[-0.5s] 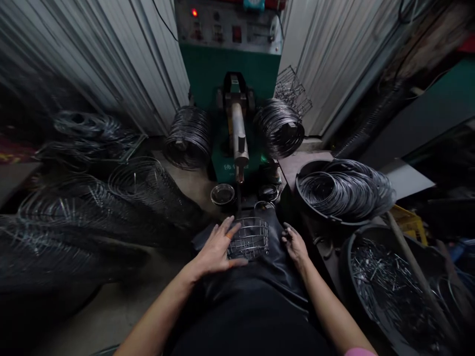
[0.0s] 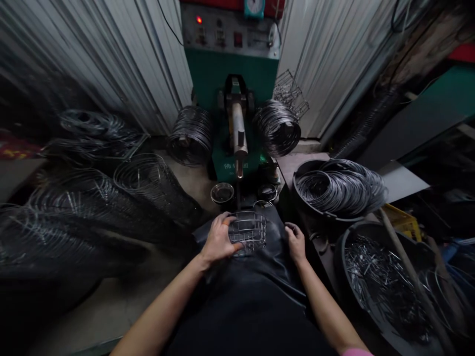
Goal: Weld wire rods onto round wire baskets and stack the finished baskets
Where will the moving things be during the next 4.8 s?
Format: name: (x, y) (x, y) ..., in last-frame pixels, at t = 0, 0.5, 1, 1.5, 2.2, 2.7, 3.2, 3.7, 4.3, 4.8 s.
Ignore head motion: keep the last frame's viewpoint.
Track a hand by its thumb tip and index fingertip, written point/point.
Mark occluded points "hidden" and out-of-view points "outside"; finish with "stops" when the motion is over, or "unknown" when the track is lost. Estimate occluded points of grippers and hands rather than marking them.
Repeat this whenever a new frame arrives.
round wire basket: (246, 233) (252, 197) (244, 198) (242, 195) (238, 191) (236, 187) (236, 183) (234, 184) (234, 198) (242, 203)
left hand: (242, 242)/(236, 218) (246, 210)/(242, 189) (243, 208)/(241, 188) (238, 204)/(235, 185) (236, 196)/(232, 178) (237, 188)/(232, 172) (236, 182)/(230, 168) (230, 192)/(217, 171) (230, 207)/(216, 184) (240, 212)/(236, 192)

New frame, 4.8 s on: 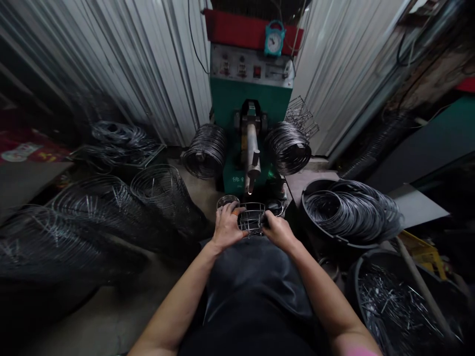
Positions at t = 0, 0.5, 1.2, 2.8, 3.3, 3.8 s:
round wire basket: (250, 220) (250, 220) (249, 213) (247, 198) (244, 197) (240, 214)
left hand: (248, 230)/(246, 209) (247, 228)/(246, 211) (245, 221)/(242, 205) (244, 199)/(238, 186) (243, 204)/(232, 182) unknown
right hand: (264, 226)/(262, 218) (258, 223)/(253, 223) (252, 220)/(248, 218) (270, 226)/(266, 227) (273, 255)/(267, 254) (255, 223)/(252, 216)

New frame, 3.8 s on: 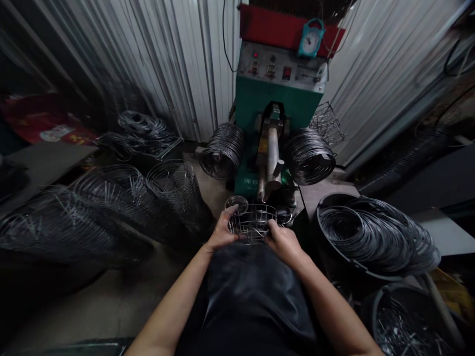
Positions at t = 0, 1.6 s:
right hand: (266, 237)/(263, 228) (264, 218)/(259, 216)

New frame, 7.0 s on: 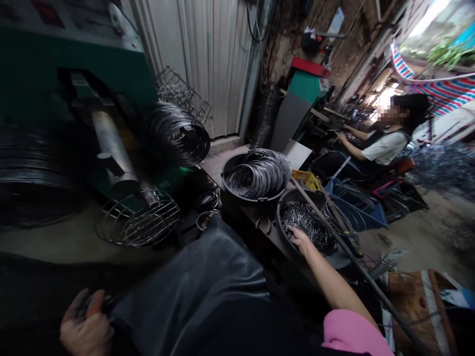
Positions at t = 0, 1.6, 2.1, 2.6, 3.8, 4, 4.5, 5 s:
round wire basket: (139, 218) (145, 215) (157, 238) (152, 244) (162, 238) (159, 239) (159, 235) (152, 224)
handful of short wire rods: (291, 233) (238, 221) (234, 228) (236, 225) hidden hidden hidden hidden
left hand: (109, 291)/(90, 286) (137, 226)/(96, 220) (157, 251)/(120, 227) (138, 258)/(106, 235) (165, 248)/(143, 221) (162, 249)/(141, 219) (161, 244)/(142, 215) (152, 227)/(137, 199)
right hand: (285, 220)/(288, 225) (236, 217)/(237, 216) (232, 223)/(233, 222) (227, 229)/(227, 226) (169, 239)/(161, 243) (169, 245)/(156, 246) (167, 240)/(157, 244) (161, 223)/(154, 226)

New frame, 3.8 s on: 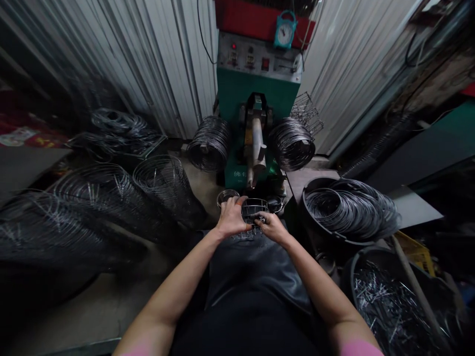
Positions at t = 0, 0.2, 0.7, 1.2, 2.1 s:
round wire basket: (251, 217) (250, 216) (249, 213) (248, 203) (248, 194)
left hand: (249, 225)/(247, 198) (248, 224)/(247, 196) (248, 220)/(247, 193) (247, 205)/(248, 182) (251, 195)/(245, 174)
right hand: (255, 220)/(250, 219) (254, 224)/(247, 220) (252, 220)/(247, 218) (253, 206)/(249, 205) (264, 215)/(266, 213)

